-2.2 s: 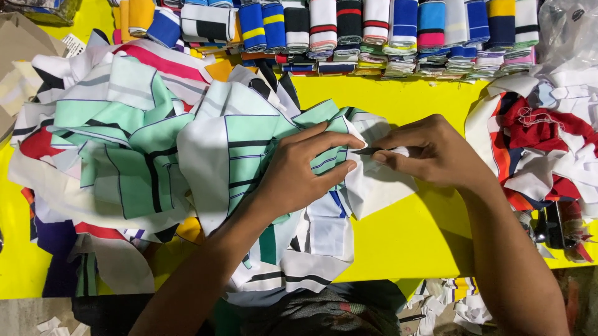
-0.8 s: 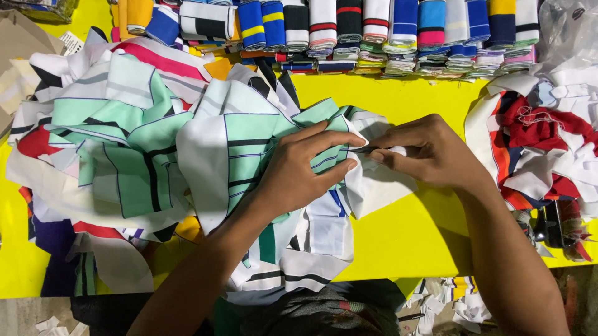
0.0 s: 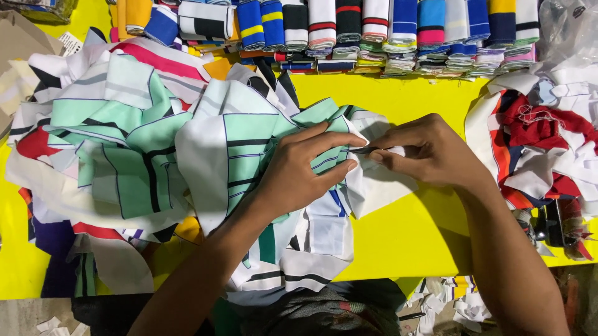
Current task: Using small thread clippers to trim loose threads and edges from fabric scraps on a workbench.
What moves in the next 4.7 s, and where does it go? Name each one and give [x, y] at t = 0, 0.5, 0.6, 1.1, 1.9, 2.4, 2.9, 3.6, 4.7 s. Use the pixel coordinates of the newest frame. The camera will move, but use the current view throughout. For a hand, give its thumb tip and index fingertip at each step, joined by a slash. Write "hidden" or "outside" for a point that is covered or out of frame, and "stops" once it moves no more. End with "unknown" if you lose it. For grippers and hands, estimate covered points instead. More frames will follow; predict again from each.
small black thread clippers: [380, 149] [403, 136] [399, 125] [425, 128] [417, 136] [414, 136] [414, 129] [403, 115] [382, 151]
left hand: [351, 162]/[362, 142] [329, 133]/[350, 118] [335, 139]/[351, 112] [328, 160]/[318, 144] [338, 162]/[345, 130] [336, 151]/[339, 126] [334, 153]/[339, 146] [352, 171]/[353, 154] [348, 152]/[354, 136]
right hand: [375, 155]/[364, 155] [395, 144]/[383, 144] [398, 135]/[379, 130] [391, 145]/[397, 148] [390, 155]/[380, 148] [387, 149]/[374, 139] [388, 146]/[376, 131] [379, 129]/[375, 121] [381, 157]/[363, 141]

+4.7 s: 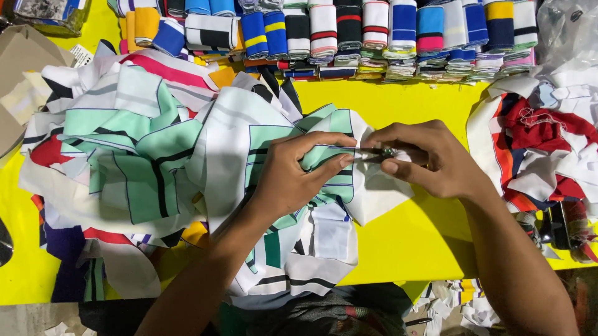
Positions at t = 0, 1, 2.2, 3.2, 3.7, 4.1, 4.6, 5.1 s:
small black thread clippers: [383, 154] [384, 154] [382, 153] [382, 154] [383, 154] [393, 148] [398, 150] [411, 154]
left hand: [350, 156]/[355, 139] [350, 162]/[362, 150] [353, 160]/[363, 146] [354, 160]/[362, 145] [355, 160]/[363, 146] [346, 151]/[355, 123] [345, 156]/[359, 139] [378, 181]/[370, 117]
right hand: [383, 160]/[365, 145] [381, 161]/[370, 152] [377, 156]/[362, 143] [372, 157]/[358, 146] [372, 157]/[359, 148] [391, 155]/[377, 143] [373, 164]/[368, 152] [387, 171]/[387, 160]

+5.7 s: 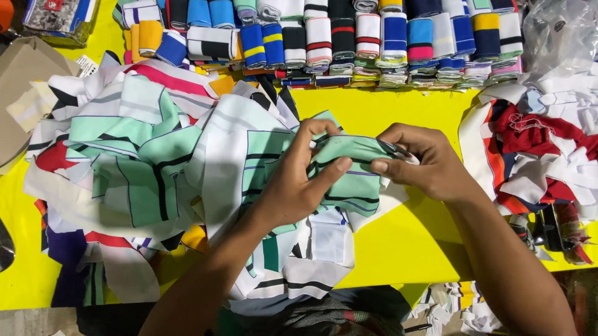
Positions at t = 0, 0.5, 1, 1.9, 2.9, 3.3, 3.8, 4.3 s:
small black thread clippers: [396, 150] [390, 145] [386, 140] [389, 140] [390, 139] [394, 126] [375, 158] [376, 156]
left hand: [346, 161]/[340, 134] [354, 177]/[359, 159] [353, 169]/[362, 162] [354, 175]/[361, 169] [356, 177]/[362, 170] [351, 167]/[357, 156] [348, 163]/[354, 148] [346, 162]/[353, 148]
right hand: [376, 166]/[373, 157] [375, 156]/[369, 151] [376, 151]/[372, 148] [376, 149]/[375, 152] [374, 149]/[371, 149] [388, 130]/[373, 120] [377, 167]/[364, 157] [375, 165]/[367, 158]

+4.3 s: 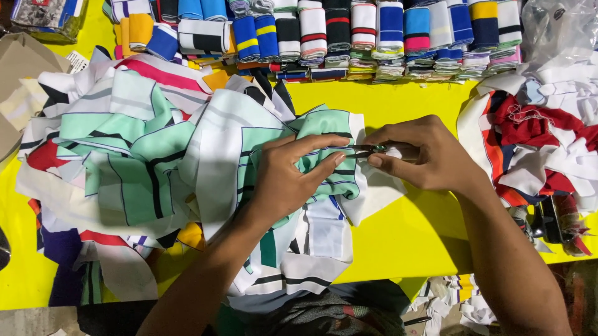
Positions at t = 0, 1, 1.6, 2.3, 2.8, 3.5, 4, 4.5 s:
small black thread clippers: [372, 149] [368, 151] [369, 150] [368, 151] [367, 152] [369, 152] [379, 139] [390, 145]
left hand: [341, 156]/[348, 141] [344, 157]/[353, 142] [343, 157]/[354, 141] [344, 157]/[354, 142] [344, 158]/[353, 143] [342, 156]/[352, 140] [330, 146]/[331, 113] [323, 159]/[342, 136]
right hand: [370, 158]/[362, 152] [366, 152]/[354, 145] [367, 154]/[354, 145] [366, 154]/[351, 143] [361, 157]/[347, 143] [366, 154]/[352, 143] [383, 138]/[364, 135] [363, 165]/[359, 153]

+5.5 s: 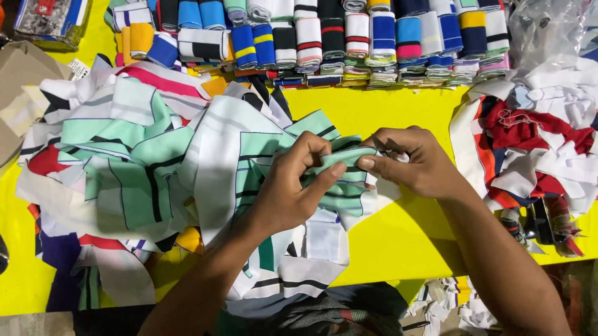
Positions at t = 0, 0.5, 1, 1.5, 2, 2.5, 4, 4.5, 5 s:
small black thread clippers: [388, 150] [389, 145] [392, 143] [394, 135] [380, 144] [364, 156] [363, 160] stops
left hand: [338, 166]/[330, 163] [346, 173]/[359, 165] [340, 176]/[354, 178] [344, 177]/[352, 169] [342, 175]/[349, 169] [337, 166]/[342, 155] [339, 166]/[347, 157] stops
right hand: [364, 163]/[361, 164] [365, 155]/[362, 159] [369, 156]/[368, 160] [366, 145]/[366, 151] [362, 143]/[357, 136] [369, 164]/[354, 154] [357, 165]/[348, 158] stops

